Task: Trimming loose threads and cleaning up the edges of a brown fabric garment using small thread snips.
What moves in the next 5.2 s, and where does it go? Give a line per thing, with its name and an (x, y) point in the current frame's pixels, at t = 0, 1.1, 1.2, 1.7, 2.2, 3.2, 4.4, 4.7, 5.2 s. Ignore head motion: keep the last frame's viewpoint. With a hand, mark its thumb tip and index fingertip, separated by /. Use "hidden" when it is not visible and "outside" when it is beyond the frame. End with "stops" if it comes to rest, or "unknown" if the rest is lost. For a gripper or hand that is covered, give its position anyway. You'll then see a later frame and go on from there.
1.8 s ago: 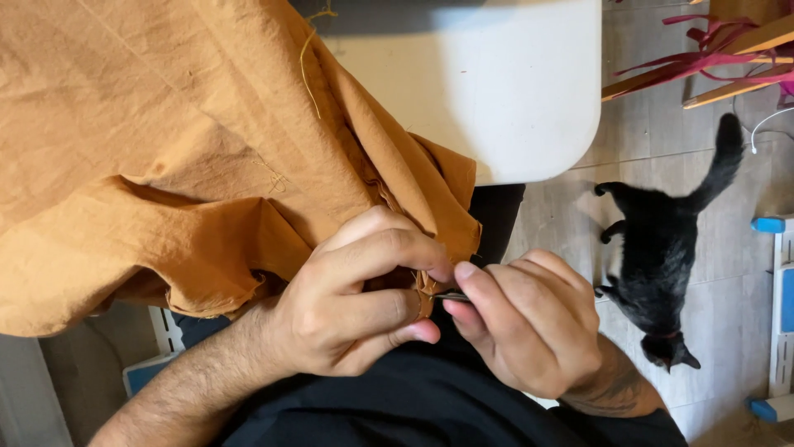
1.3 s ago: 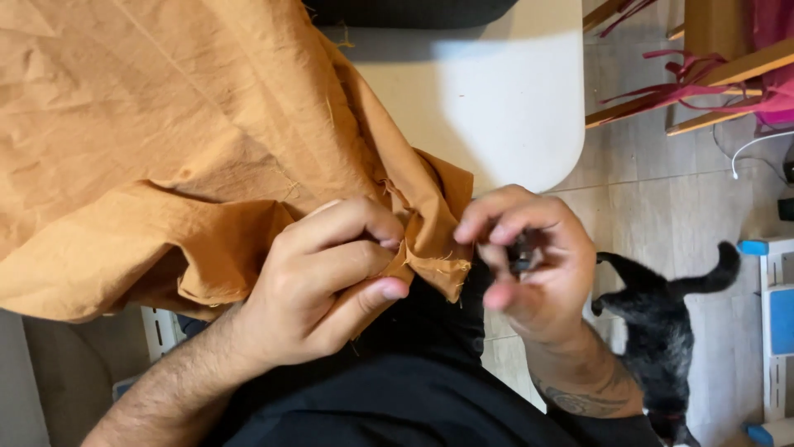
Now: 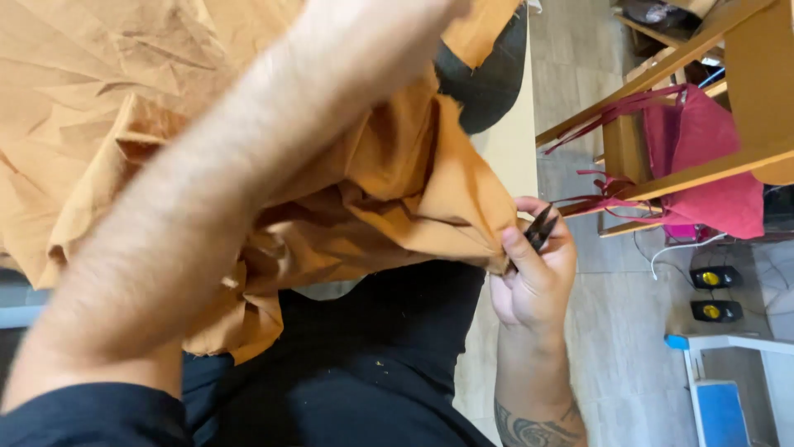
orange-brown fabric garment: (292, 205) (274, 175) (275, 176) (289, 178) (288, 181) (283, 185) (295, 190) stops
small black thread snips: (535, 236) (448, 342) (453, 331) (467, 315) (475, 322) (481, 295) (452, 325) (453, 325) (447, 321)
right hand: (503, 227)/(519, 205) (440, 315)/(460, 307) (435, 311)/(456, 301) (446, 306)/(453, 290) (453, 303)/(458, 294) (457, 292)/(452, 288) (467, 314)/(430, 314) (466, 311)/(432, 319) (459, 312)/(434, 315)

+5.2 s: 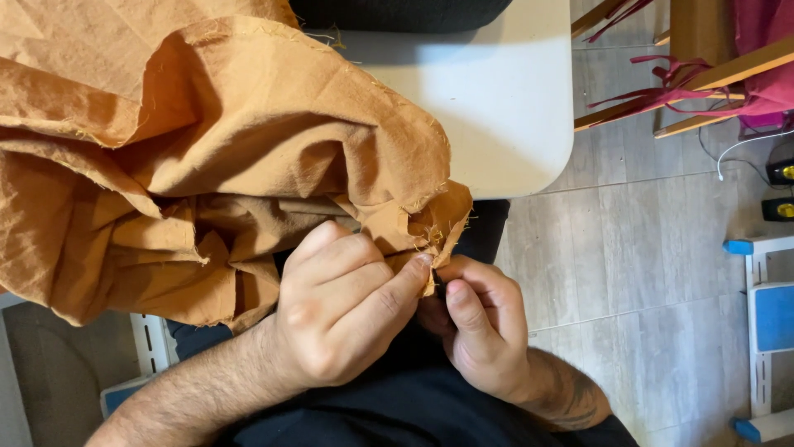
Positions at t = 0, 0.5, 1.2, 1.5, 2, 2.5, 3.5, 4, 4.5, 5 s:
orange-brown fabric garment: (211, 161) (221, 161) (225, 161) (221, 164) (232, 159) (235, 156) stops
small black thread snips: (443, 296) (455, 294) (472, 292) (480, 291) (486, 262) (474, 272) (452, 269) (438, 260) (499, 286) (477, 275)
left hand: (420, 271)/(423, 257) (427, 287)/(425, 265) (415, 278)/(420, 257) (427, 283)/(423, 268) (420, 279)/(415, 274) (417, 246)/(409, 247) (420, 247)/(415, 251) (421, 252)/(416, 252) (421, 251)/(422, 257) (412, 239)/(410, 249)
right hand: (455, 287)/(429, 286) (452, 285)/(429, 303) (478, 298)/(451, 305) (442, 281)/(440, 269) (444, 266)/(444, 265) (455, 274)/(476, 216) (440, 265)/(458, 239) (440, 268)/(446, 241) (447, 254)/(489, 281) (440, 277)/(473, 233)

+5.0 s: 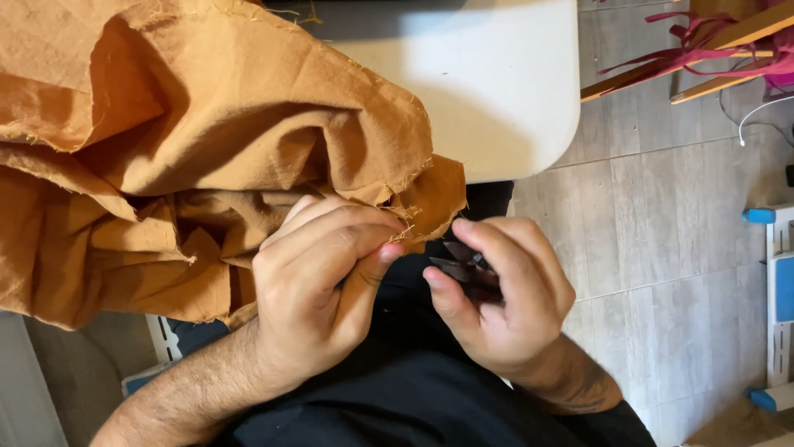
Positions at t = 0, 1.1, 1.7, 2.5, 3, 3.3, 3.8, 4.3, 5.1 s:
orange-brown fabric garment: (192, 155) (192, 154) (196, 151) (237, 149) (245, 150) (253, 152) (254, 154) (249, 156) (239, 159)
small black thread snips: (470, 271) (501, 284) (545, 219) (508, 227) (508, 224) (501, 221) (500, 220) (489, 217) (483, 222)
left hand: (395, 237)/(395, 246) (434, 249)/(438, 234) (498, 197)/(453, 214) (484, 203)/(475, 209) (487, 207)/(475, 210) (477, 199)/(468, 217) (478, 206)/(460, 229) (472, 195)/(471, 206) (445, 196)/(444, 203)
right hand: (430, 274)/(465, 224) (464, 266)/(501, 268) (497, 218)/(492, 212) (492, 215)/(515, 185) (493, 217)/(514, 183) (487, 219)/(510, 187) (486, 224)/(503, 195) (477, 215)/(494, 193) (460, 218)/(481, 187)

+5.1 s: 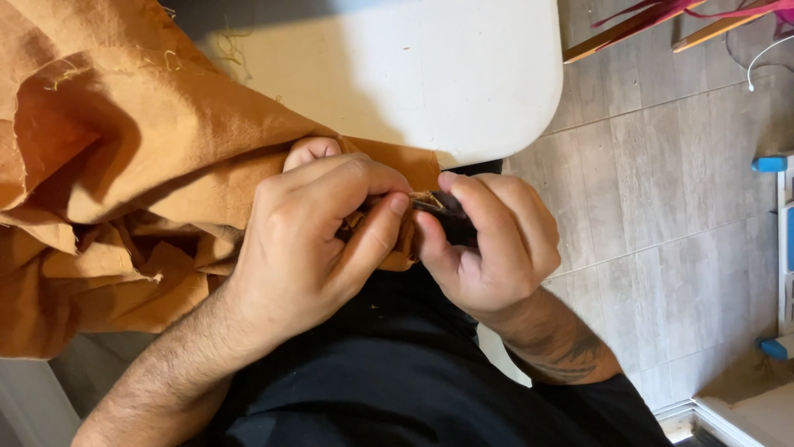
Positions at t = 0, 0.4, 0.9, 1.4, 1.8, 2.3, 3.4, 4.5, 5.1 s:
orange-brown fabric garment: (146, 178) (133, 184) (134, 184) (133, 186) (134, 185) (136, 186) (128, 188) stops
small black thread snips: (450, 217) (440, 220) (437, 216) (439, 207) (433, 205) (419, 201) (429, 210) stops
right hand: (422, 215)/(446, 177) (421, 219)/(438, 180) (417, 217)/(438, 181) (421, 203)/(445, 172) (415, 204)/(438, 171) (409, 204)/(426, 173) (410, 213)/(435, 175) stops

